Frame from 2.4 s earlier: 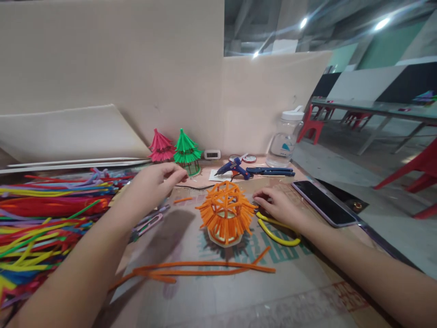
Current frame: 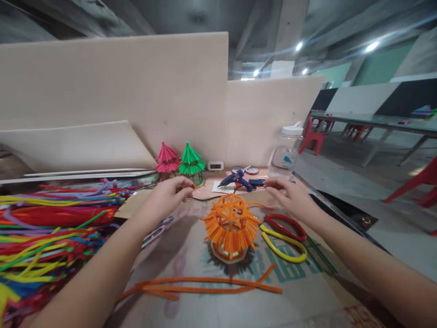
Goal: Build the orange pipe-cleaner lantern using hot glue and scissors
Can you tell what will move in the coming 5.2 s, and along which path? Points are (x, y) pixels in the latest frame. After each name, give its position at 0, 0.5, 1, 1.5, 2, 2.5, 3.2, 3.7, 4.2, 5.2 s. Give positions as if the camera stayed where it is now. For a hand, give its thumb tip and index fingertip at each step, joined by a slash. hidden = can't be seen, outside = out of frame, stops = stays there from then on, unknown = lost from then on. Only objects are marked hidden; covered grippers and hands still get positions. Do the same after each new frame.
orange pipe-cleaner lantern: (231, 228) (231, 228) (231, 228) (233, 240) stops
short orange pipe-cleaner piece: (199, 199) (229, 201) (231, 202) (232, 214) (234, 216) (233, 218) (234, 217) (199, 225) (170, 232) hidden
medium orange pipe-cleaner piece: (258, 207) (258, 207) (258, 207) (258, 207) (258, 207) (258, 207) (258, 207) (258, 207) (243, 201) (226, 206)
left hand: (193, 190)/(194, 191) (217, 206)/(226, 197) (219, 213)/(222, 208) (220, 231)/(222, 237) (225, 209)/(221, 218) (226, 210)/(221, 221) (231, 214)/(228, 220) (192, 208)/(189, 207) unknown
right hand: (266, 190)/(263, 187) (242, 203)/(237, 206) (262, 200)/(262, 205) (252, 216)/(252, 224) (253, 218)/(250, 223) (259, 217)/(244, 213) (260, 206)/(251, 204) (259, 220)/(257, 219) (251, 198)/(249, 199) (243, 213)/(230, 207)

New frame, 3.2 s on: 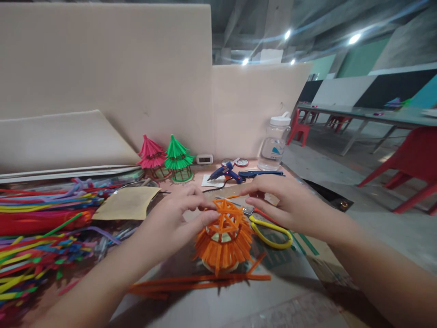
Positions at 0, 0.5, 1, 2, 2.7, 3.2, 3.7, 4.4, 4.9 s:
short orange pipe-cleaner piece: (223, 211) (189, 222) (157, 231) hidden hidden hidden hidden hidden hidden
medium orange pipe-cleaner piece: (234, 196) (234, 196) (234, 193) (209, 203) (223, 192) (214, 205) (210, 208) (214, 211) (224, 210)
left hand: (218, 210)/(215, 216) (177, 205)/(175, 205) unknown
right hand: (247, 200)/(239, 198) (248, 212)/(246, 212) (240, 191)/(239, 193) (229, 209)/(216, 203) (249, 187)/(243, 195) (233, 210)/(218, 206) (239, 213)/(217, 211) (239, 213)/(226, 219) (251, 215)/(246, 221)

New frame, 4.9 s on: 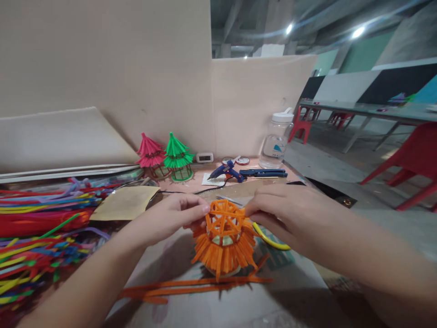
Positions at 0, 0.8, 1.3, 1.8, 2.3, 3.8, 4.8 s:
orange pipe-cleaner lantern: (224, 239) (224, 238) (229, 250) (229, 251) (225, 244) (221, 236) (221, 236)
medium orange pipe-cleaner piece: (225, 212) (226, 213) (232, 230) (232, 233) (227, 222) (253, 198) (264, 226)
left hand: (213, 208)/(207, 224) (213, 210)/(208, 224) (217, 227)/(211, 240) (219, 230)/(213, 244) (215, 223)/(210, 233) (243, 200)/(252, 201) (246, 233)/(271, 244)
right hand: (253, 216)/(248, 222) (252, 211)/(252, 218) (260, 226)/(266, 237) (262, 230)/(265, 239) (254, 223)/(256, 228) (261, 203)/(259, 209) (273, 233)/(282, 253)

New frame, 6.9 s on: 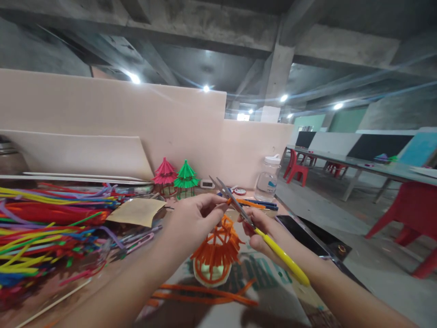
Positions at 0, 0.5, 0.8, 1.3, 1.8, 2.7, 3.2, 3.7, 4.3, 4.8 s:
orange pipe-cleaner lantern: (215, 252) (215, 252) (215, 252) (215, 252) (216, 249) (201, 225) stops
scissors with red and yellow handles: (254, 228) (255, 226) (250, 226) (253, 245) (247, 238) stops
blue hot glue gun: (227, 195) (227, 195) (227, 195) (227, 195) (227, 195) (248, 191) (245, 215) (242, 214) stops
medium orange pipe-cleaner piece: (244, 203) (229, 197) (221, 196) (199, 184) (193, 218) hidden hidden hidden hidden hidden
left hand: (226, 208)/(230, 209) (222, 201)/(226, 204) (217, 199)/(218, 203) (198, 188)/(200, 182) (200, 226)/(205, 221) (192, 214)/(193, 219) stops
right hand: (247, 243)/(238, 224) (240, 231)/(239, 220) (237, 228)/(236, 221) (253, 246)/(250, 242) (241, 212)/(240, 199) (238, 198)/(235, 199) (238, 235)/(245, 233) (233, 233)/(236, 224) (232, 232)/(236, 225) (230, 229)/(241, 227)

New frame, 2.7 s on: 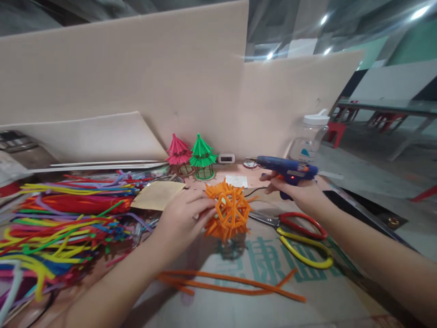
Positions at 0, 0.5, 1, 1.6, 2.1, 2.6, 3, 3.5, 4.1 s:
orange pipe-cleaner lantern: (226, 211) (226, 209) (226, 209) (226, 209) (226, 208) (224, 208) (219, 203) stops
blue hot glue gun: (288, 169) (294, 208) (290, 207) (290, 207) (291, 208) (296, 200) (298, 195) (300, 197) (299, 200)
left hand: (214, 205)/(217, 208) (213, 203)/(215, 208) (215, 204)/(215, 209) (215, 204)/(216, 210) (215, 204)/(215, 209) (212, 202)/(212, 206) (203, 198)/(205, 200) stops
right hand: (269, 177)/(264, 177) (280, 230)/(286, 224) (272, 229)/(272, 212) (271, 228)/(273, 215) (270, 226)/(280, 218) unknown

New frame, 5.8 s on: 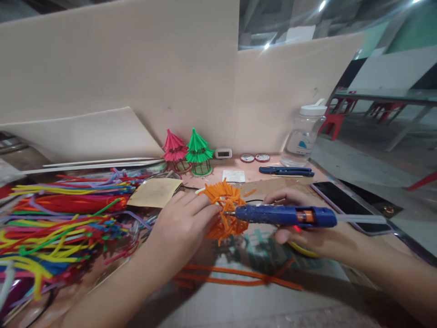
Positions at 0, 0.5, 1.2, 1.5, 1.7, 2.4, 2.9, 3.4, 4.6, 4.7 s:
orange pipe-cleaner lantern: (224, 211) (224, 211) (225, 211) (229, 217) (241, 225) (247, 224) (247, 224) (247, 224) (244, 222) (244, 222)
blue hot glue gun: (284, 216) (285, 217) (283, 216) (305, 180) (279, 168) (243, 169) stops
medium orange pipe-cleaner piece: hidden hidden hidden hidden hidden (212, 194) (235, 178) (255, 191) (243, 196) (243, 196)
left hand: (219, 214)/(219, 214) (218, 214)/(221, 212) (217, 210)/(218, 211) (209, 205)/(213, 213) (217, 208)/(220, 217) (213, 204)/(221, 200) (235, 183)/(240, 171) (249, 191)/(264, 164) (226, 194)/(226, 214) (226, 195)/(224, 216)
right hand: (265, 236)/(264, 209) (264, 235)/(263, 211) (266, 236)/(263, 211) (293, 193)/(281, 190) (270, 176)/(269, 182) (249, 176)/(248, 169) (276, 178)/(266, 170) (266, 191)/(262, 193) (267, 193)/(265, 198) (267, 193)/(265, 198)

